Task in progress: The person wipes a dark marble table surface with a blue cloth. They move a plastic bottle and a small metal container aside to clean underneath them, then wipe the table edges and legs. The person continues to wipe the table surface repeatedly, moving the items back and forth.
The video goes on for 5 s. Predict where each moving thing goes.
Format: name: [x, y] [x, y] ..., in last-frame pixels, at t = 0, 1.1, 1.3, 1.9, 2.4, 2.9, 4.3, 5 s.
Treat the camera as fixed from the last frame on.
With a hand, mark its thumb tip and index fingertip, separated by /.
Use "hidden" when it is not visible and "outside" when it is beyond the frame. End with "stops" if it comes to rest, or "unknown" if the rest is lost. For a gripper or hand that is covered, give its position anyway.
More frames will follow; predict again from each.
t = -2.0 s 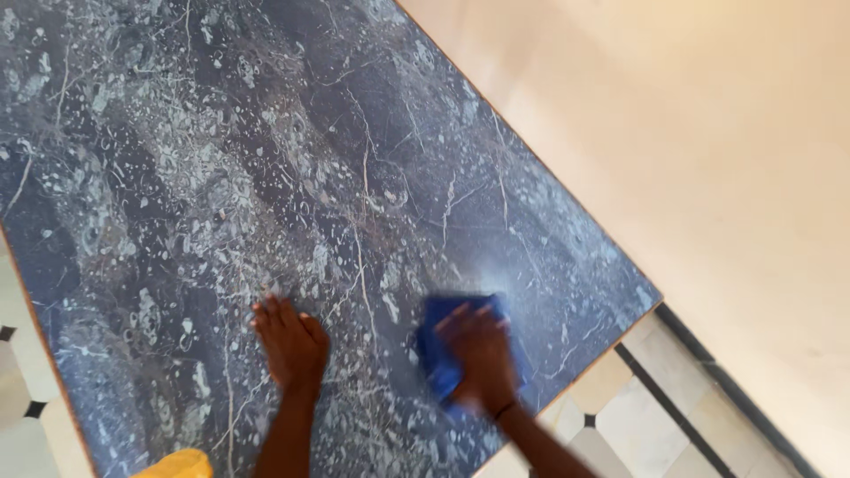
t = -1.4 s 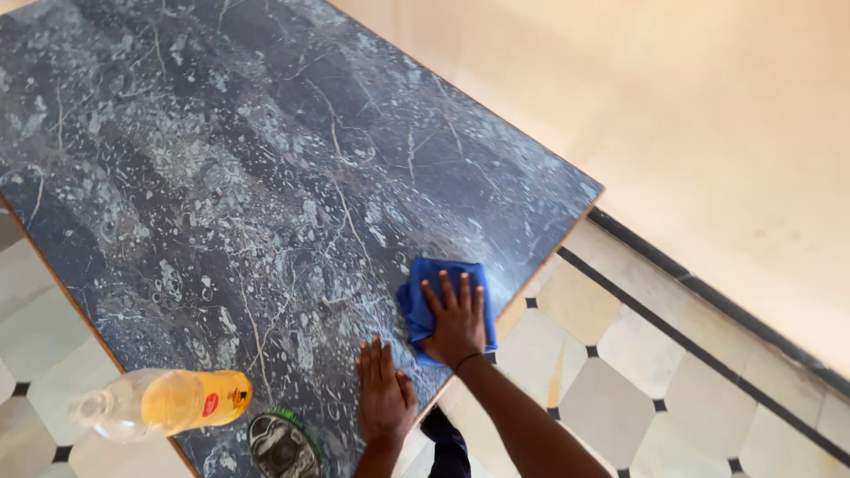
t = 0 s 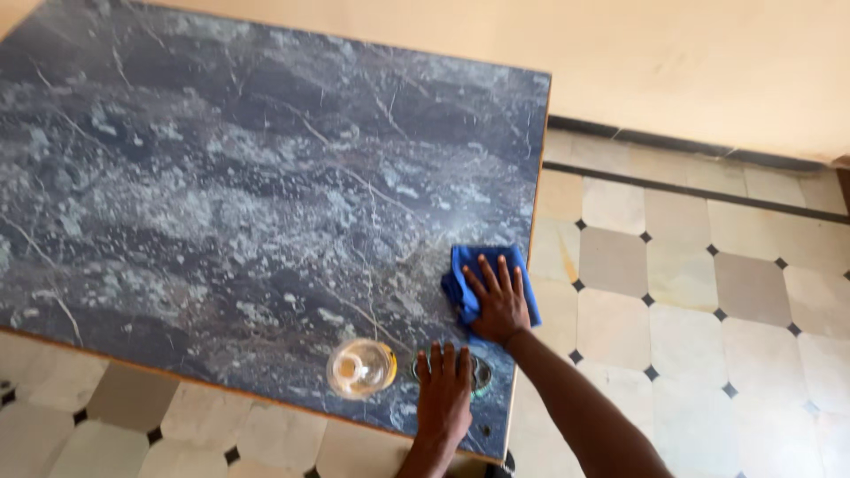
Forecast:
blue cloth: [490, 288] [469, 340] [467, 332] [467, 366] [449, 403] [446, 405] [309, 371] [359, 364]
plastic bottle with orange liquid: [361, 368] [361, 368] [361, 368] [405, 352] [519, 307] [523, 317] [501, 322] [501, 322]
oval scrub brush with green bristles: [458, 373] [501, 260] [501, 249] stops
left hand: [459, 391]/[460, 346] [532, 290]/[493, 255] [514, 347]/[477, 303] [421, 374]/[398, 322] [529, 343]/[514, 296] [528, 355]/[510, 294] [288, 347]/[287, 321] [356, 353]/[366, 335]
right hand: [463, 310]/[465, 267] [452, 358]/[459, 305] [439, 368]/[445, 307] [423, 386]/[443, 336] [393, 417]/[431, 366] [392, 423]/[435, 365] [282, 382]/[307, 333] [354, 366]/[366, 343]

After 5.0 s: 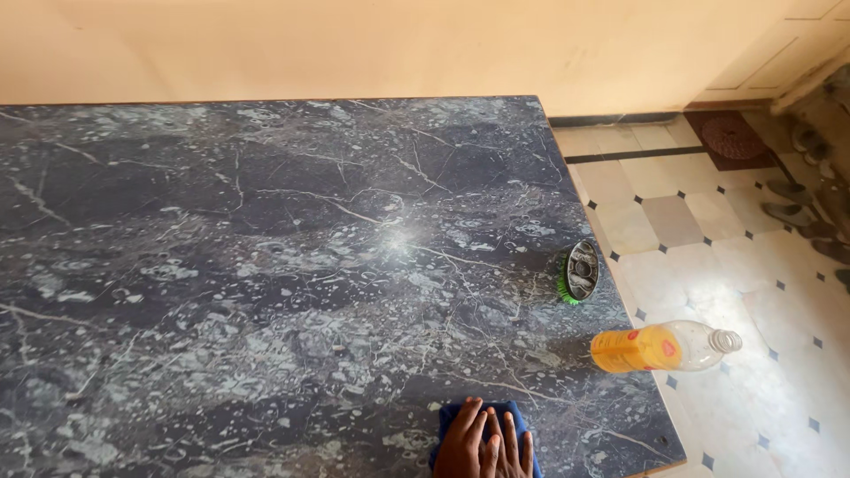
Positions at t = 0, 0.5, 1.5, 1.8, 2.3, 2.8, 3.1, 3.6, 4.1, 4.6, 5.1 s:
blue cloth: [486, 442] [480, 360] [357, 142] [532, 112] [375, 211] [459, 300] [330, 416] [523, 446] outside [326, 451] [323, 352]
left hand: [494, 435]/[482, 410] [442, 333]/[427, 312] [355, 307]/[345, 287] [362, 303]/[343, 284] [360, 284]/[340, 263] [305, 373]/[292, 346] [273, 417]/[257, 386] outside/[242, 474] outside [259, 440]/[237, 408] [213, 340]/[187, 316]
right hand: [479, 446]/[483, 417] [456, 371]/[467, 328] [335, 140]/[343, 111] [505, 106]/[522, 97] [354, 211]/[369, 182] [431, 295]/[461, 268] [300, 426]/[321, 373] [489, 428]/[525, 400] outside [286, 461]/[310, 405] [296, 347]/[322, 307]

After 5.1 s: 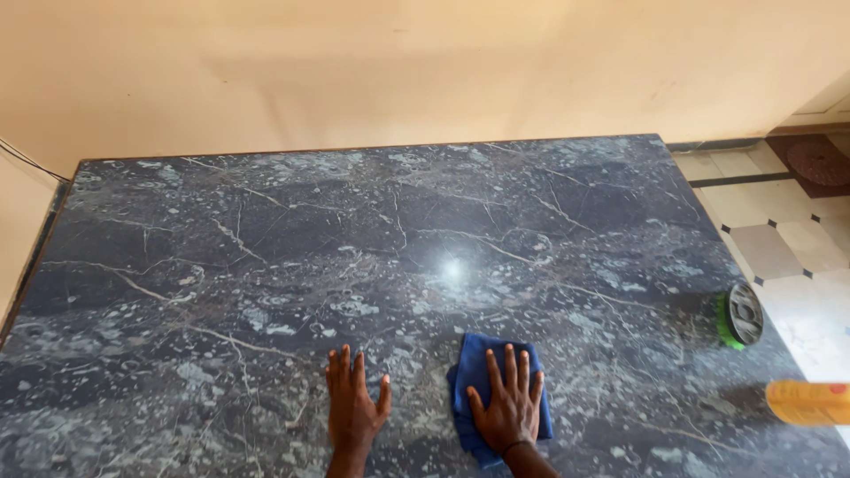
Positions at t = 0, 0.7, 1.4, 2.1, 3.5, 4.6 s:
blue cloth: [501, 396] [449, 165] [511, 190] [491, 410] outside [373, 209]
left hand: [385, 379]/[357, 354] [372, 366]/[352, 346] [372, 355]/[342, 334] [343, 432]/[325, 402] outside [294, 351]/[270, 326]
right hand: [471, 389]/[493, 348] [423, 161]/[444, 139] [479, 185]/[496, 170] [457, 407]/[481, 366] outside [345, 202]/[374, 178]

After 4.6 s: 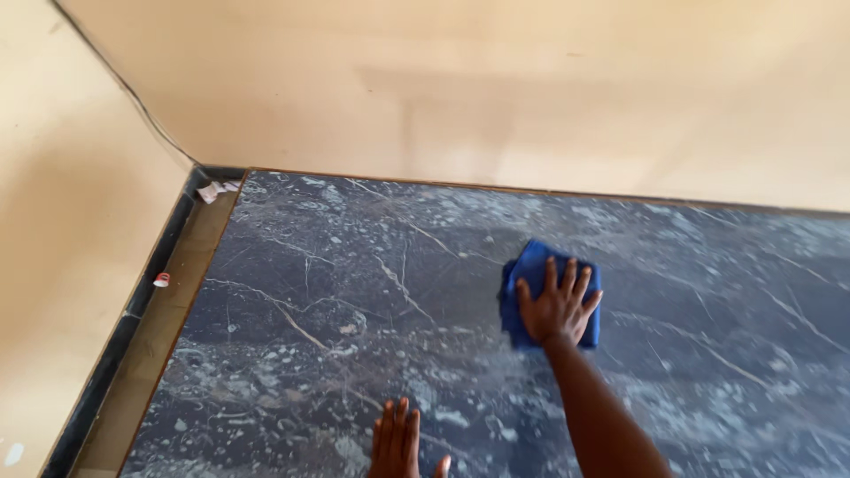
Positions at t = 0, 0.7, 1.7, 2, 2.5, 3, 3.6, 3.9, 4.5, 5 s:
blue cloth: [550, 297] [468, 245] outside outside outside outside [397, 320] [412, 213] outside outside
left hand: [438, 446]/[414, 410] outside/[408, 443] outside outside outside outside [418, 319]/[395, 279] [434, 216]/[413, 184] outside/[363, 439] outside
right hand: [518, 284]/[552, 259] [435, 246]/[453, 214] outside outside outside outside [456, 456]/[466, 419] [458, 454]/[471, 419] [456, 473]/[469, 434] outside

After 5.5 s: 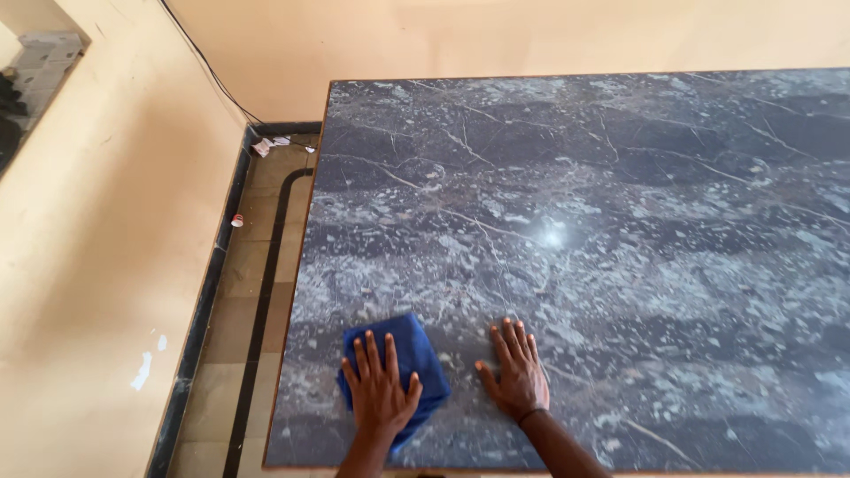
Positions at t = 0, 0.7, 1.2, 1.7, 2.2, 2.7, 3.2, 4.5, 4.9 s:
blue cloth: [393, 376] [404, 123] [392, 154] [359, 387] [343, 396] [363, 210] [371, 98] [323, 426] [332, 351]
left hand: [414, 372]/[385, 334] [420, 121]/[400, 97] [405, 153]/[388, 126] [382, 393]/[352, 351] [365, 393]/[330, 357] [378, 205]/[354, 179] [386, 96]/[367, 76] [345, 429]/[309, 396] [348, 340]/[312, 311]
right hand: [479, 361]/[495, 324] [463, 278]/[479, 252] [463, 254]/[473, 226] [447, 282]/[461, 251] [429, 344]/[441, 309] [410, 287]/[428, 256] [415, 273]/[430, 248] [408, 366]/[419, 333] [408, 350]/[421, 320]

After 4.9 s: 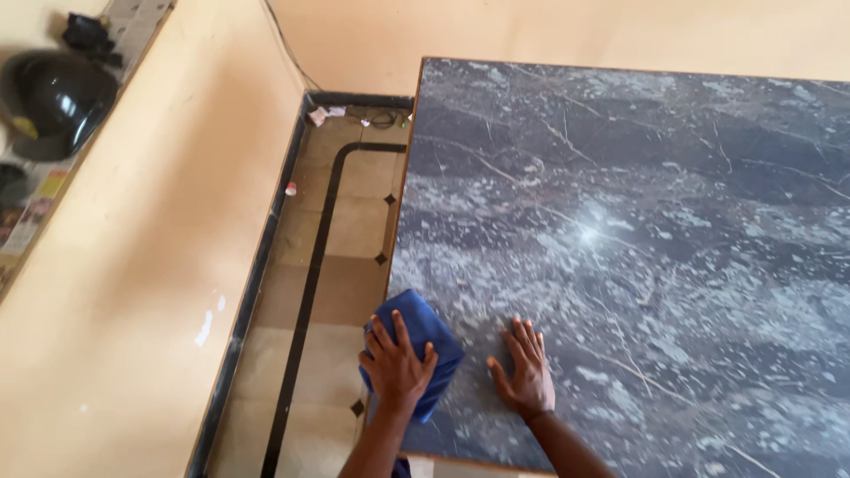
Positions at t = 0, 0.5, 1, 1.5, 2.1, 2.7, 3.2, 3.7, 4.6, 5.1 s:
blue cloth: [412, 353] [430, 188] [441, 89] [426, 139] [393, 404] [499, 424] [481, 432] [484, 429] [445, 422] [410, 394]
left hand: [428, 342]/[392, 310] [444, 177]/[417, 156] [456, 79]/[435, 60] [443, 141]/[430, 112] [416, 403]/[391, 361] [530, 440]/[507, 387] [404, 436]/[404, 415] [374, 392]/[360, 375] [337, 371]/[366, 391] [359, 358]/[374, 392]
right hand: [490, 359]/[504, 328] [449, 275]/[469, 249] [466, 280]/[478, 270] [442, 244]/[462, 220] [468, 295]/[482, 265] [513, 400]/[523, 367] [453, 470]/[473, 404] [459, 471]/[459, 416] [412, 465]/[420, 404] [374, 393]/[405, 361]

